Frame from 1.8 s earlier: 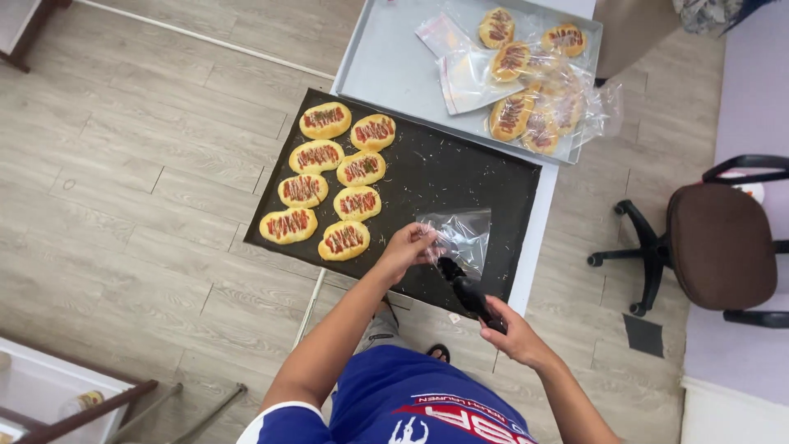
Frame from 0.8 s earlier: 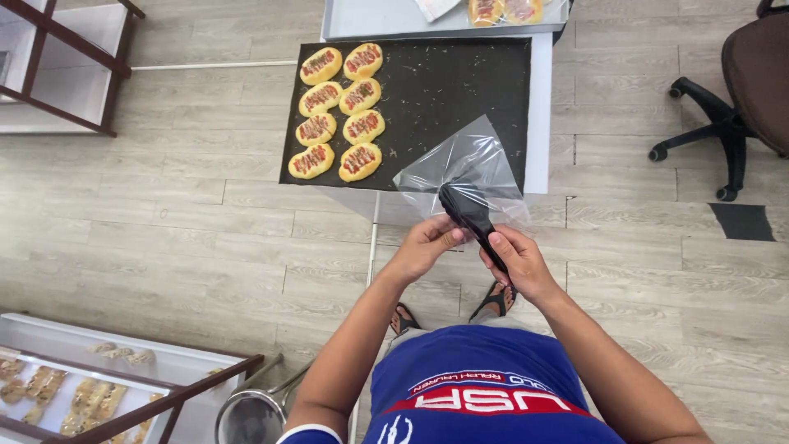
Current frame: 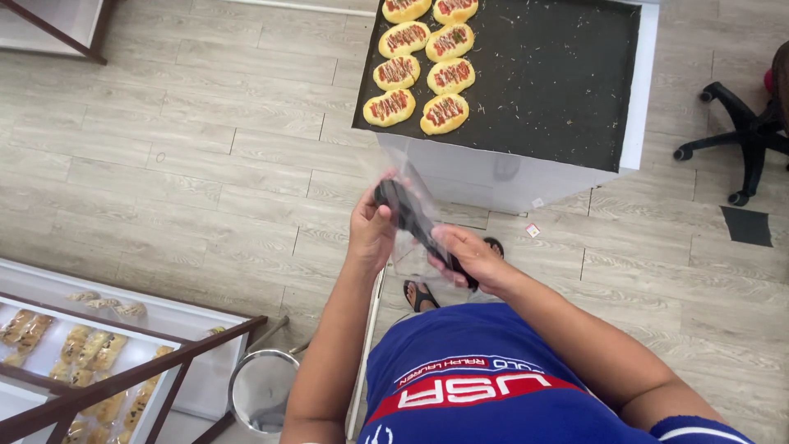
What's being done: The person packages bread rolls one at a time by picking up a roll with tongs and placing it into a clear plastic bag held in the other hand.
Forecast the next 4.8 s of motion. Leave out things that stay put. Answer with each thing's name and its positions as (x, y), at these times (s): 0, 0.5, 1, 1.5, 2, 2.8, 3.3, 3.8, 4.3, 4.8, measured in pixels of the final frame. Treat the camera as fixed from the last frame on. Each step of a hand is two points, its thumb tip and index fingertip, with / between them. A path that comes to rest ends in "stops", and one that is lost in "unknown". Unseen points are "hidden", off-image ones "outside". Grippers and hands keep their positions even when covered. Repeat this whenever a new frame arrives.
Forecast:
black tongs: (419, 228) (458, 136) (486, 96) (485, 102) (493, 126) (490, 137) (475, 129) (470, 124) (459, 127) (525, 90)
oval bread roll with red topping: (444, 113) (444, 113) (444, 113) (444, 113) (444, 113) (444, 113) (444, 113) (441, 110) (436, 110) (504, 71)
clear plastic bag: (413, 220) (461, 116) (474, 68) (424, 58) (373, 27) (378, 20) (378, 38) (372, 34) (369, 24) (376, 14)
left hand: (390, 204)/(391, 181) (456, 120)/(428, 100) (469, 66)/(440, 61) (420, 52)/(405, 55) (348, 12)/(355, 16) outside/(361, 6) (346, 11)/(364, 23) (340, 6)/(361, 15) outside/(358, 3) outside
right hand: (433, 227)/(426, 239) (480, 170)/(472, 154) (498, 116)/(498, 99) (502, 114)/(498, 107) (496, 128)/(500, 134) (493, 135)/(487, 151) (482, 133)/(478, 142) (482, 126)/(479, 134) (466, 131)/(465, 140) (529, 100)/(540, 105)

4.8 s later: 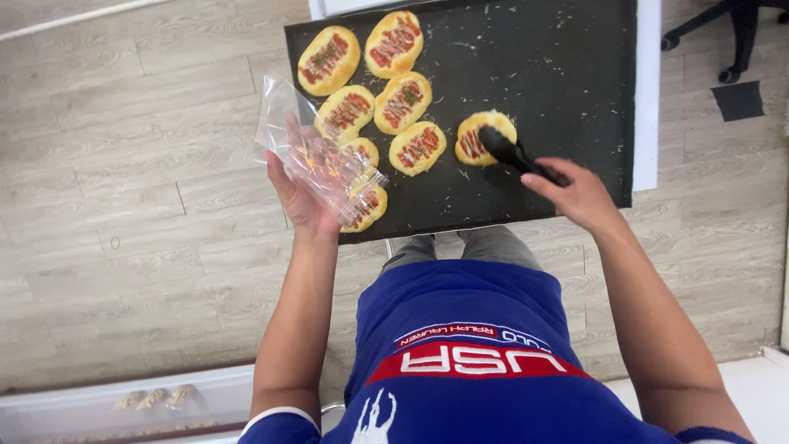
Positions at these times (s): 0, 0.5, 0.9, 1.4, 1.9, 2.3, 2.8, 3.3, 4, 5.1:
black tongs: (515, 155) (525, 165) (515, 78) (459, 174) (435, 148) (396, 153) (456, 207) (551, 221) (652, 178) (635, 103)
oval bread roll with red topping: (485, 138) (504, 104) (504, 30) (417, 151) (401, 99) (352, 101) (327, 72) outside stops
clear plastic bag: (314, 150) (321, 152) (320, 165) (319, 107) (415, 99) (357, 109) (328, 72) outside stops
pack of clear plastic bags: hidden hidden outside outside outside outside outside outside outside (555, 124)
left hand: (264, 152)/(289, 117) (277, 141)/(307, 111) (274, 160)/(302, 125) (269, 118)/(287, 91) (392, 131)/(384, 110) (356, 130)/(352, 114) (330, 86)/(336, 77) (415, 4)/(410, 2) outside (484, 153)/(503, 133)
right hand: (526, 179)/(535, 164) (537, 162)/(523, 176) (515, 75)/(504, 95) (478, 185)/(471, 171) (448, 178)/(444, 157) (423, 183)/(417, 175) (475, 229)/(477, 210) (570, 245)/(559, 231) (683, 201)/(658, 190) (603, 99)/(580, 107)

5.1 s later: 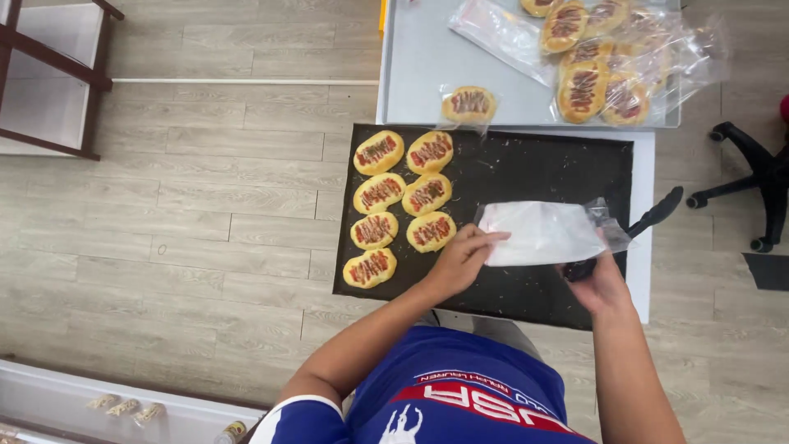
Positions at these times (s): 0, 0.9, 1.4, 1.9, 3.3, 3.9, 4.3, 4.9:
black tongs: (623, 234) (642, 296) (692, 298) (635, 287) (651, 175) (614, 191) (667, 273) (664, 234)
pack of clear plastic bags: (545, 232) (470, 317) (502, 328) (516, 274) (568, 155) (465, 73) (465, 73) hidden
small stack of clear plastic bags: hidden hidden hidden hidden (381, 246) (443, 261) (522, 229) (544, 229)
left hand: (484, 242)/(502, 230) (412, 301)/(408, 312) (426, 296)/(415, 298) (460, 273)/(462, 234) (348, 262)/(345, 248) (407, 271)/(410, 253) (485, 230)/(494, 214) (481, 225)/(477, 203)
right hand: (595, 225)/(576, 227) (520, 331)/(585, 252) (593, 355)/(643, 282) (568, 298)/(566, 254) (597, 182)/(602, 137) (554, 223)/(572, 193) (619, 298)/(623, 269) (631, 276)/(620, 243)

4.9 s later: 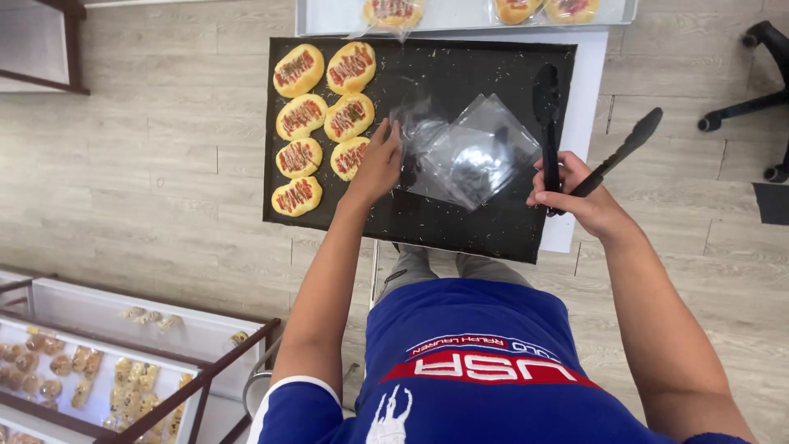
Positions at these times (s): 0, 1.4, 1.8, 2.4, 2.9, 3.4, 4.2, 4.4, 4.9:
black tongs: (577, 154) (328, 249) (322, 221) (302, 243) (297, 256) (309, 263) (405, 166) (407, 158) (401, 187)
clear plastic bag: (415, 130) (297, 241) (289, 243) (280, 252) (278, 253) (281, 255) (234, 216) (245, 217) (253, 200)
left hand: (399, 150)/(399, 125) (286, 252)/(285, 241) (284, 302)/(271, 291) (230, 260)/(236, 216) (243, 272)/(231, 220) (242, 252)/(253, 228) (176, 228)/(203, 199) (189, 230)/(212, 201) (194, 216)/(218, 189)
right hand: (536, 201)/(534, 166) (330, 256)/(342, 239) (337, 244)/(342, 237) (323, 268)/(326, 259) (320, 274)/(324, 277) (326, 281)/(333, 271) (407, 163)/(416, 178) (413, 156)/(426, 177) (400, 185)/(408, 204)

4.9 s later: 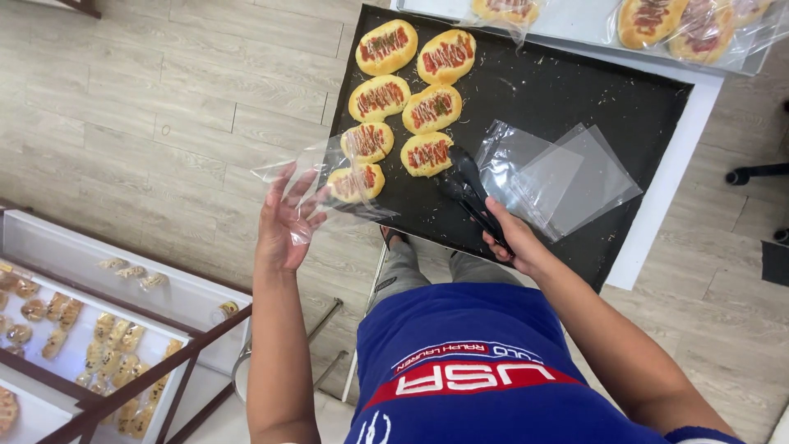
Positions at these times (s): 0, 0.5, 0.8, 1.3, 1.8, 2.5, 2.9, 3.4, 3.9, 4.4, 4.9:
black tongs: (477, 197) (465, 201) (470, 197) (433, 186) (438, 213) (458, 211) (497, 239) (478, 270) (398, 319) (366, 311) (439, 396)
oval bread roll with red topping: (428, 154) (428, 154) (428, 154) (426, 151) (420, 176) (439, 183) (470, 220) (440, 247) (374, 278) (324, 252) (313, 249)
clear plastic bag: (327, 185) (313, 135) (322, 124) (325, 127) (347, 136) (415, 151) (472, 215) (452, 241) (386, 271) (344, 243) (329, 242)
left hand: (268, 193)/(289, 166) (254, 128)/(285, 108) (257, 108)/(293, 92) (263, 104)/(302, 92) (290, 103)/(325, 91) (390, 132)/(405, 107) (465, 209)/(485, 187) (432, 230)/(446, 220) (362, 248)/(393, 247) (286, 257)/(328, 242) (266, 256)/(311, 239)
right hand: (482, 196)/(476, 215) (477, 206)/(469, 215) (475, 204)/(467, 219) (435, 197)/(433, 201) (446, 235)/(443, 223) (477, 247)/(476, 231) (523, 269)/(514, 254) (508, 291)/(499, 288) (419, 326)/(448, 333) (386, 357)/(415, 323) outside/(397, 326)

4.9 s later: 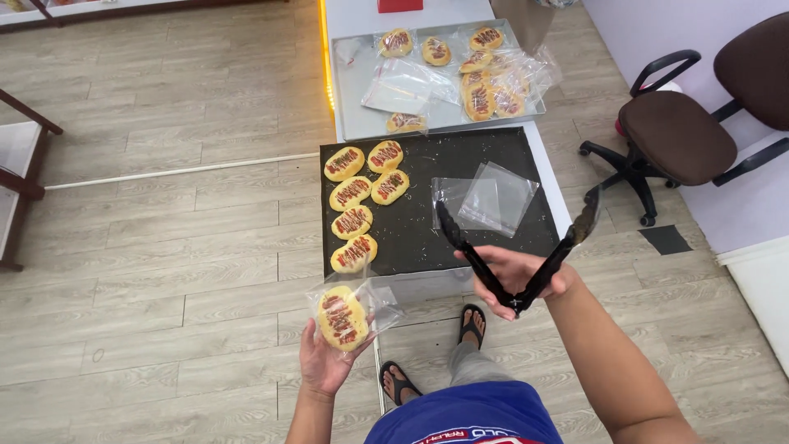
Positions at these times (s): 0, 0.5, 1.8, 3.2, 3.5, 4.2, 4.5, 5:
black tongs: (518, 259) (496, 208) (473, 182) (479, 157) (465, 190) (495, 179) (493, 171) (472, 201)
oval bread roll with red topping: (343, 317) (416, 270) (449, 117) stops
clear plastic bag: (353, 312) (425, 263) (451, 120) stops
clear plastic bag: hidden hidden hidden hidden (454, 207) (472, 201) (474, 204) (424, 203)
left hand: (311, 320)/(343, 297) (402, 256)/(422, 249) (488, 250)/(491, 248) (387, 251)/(401, 245) (440, 241)/(437, 202) (471, 205)/(467, 199) (466, 206)/(466, 197) (401, 213)/(404, 204)
right hand: (561, 279)/(462, 250) (483, 226)/(476, 224) (483, 218)/(479, 204) (478, 183)/(479, 156) (473, 225)/(468, 193) (492, 216)/(493, 182) (486, 207)/(489, 180) (486, 210)/(482, 199)

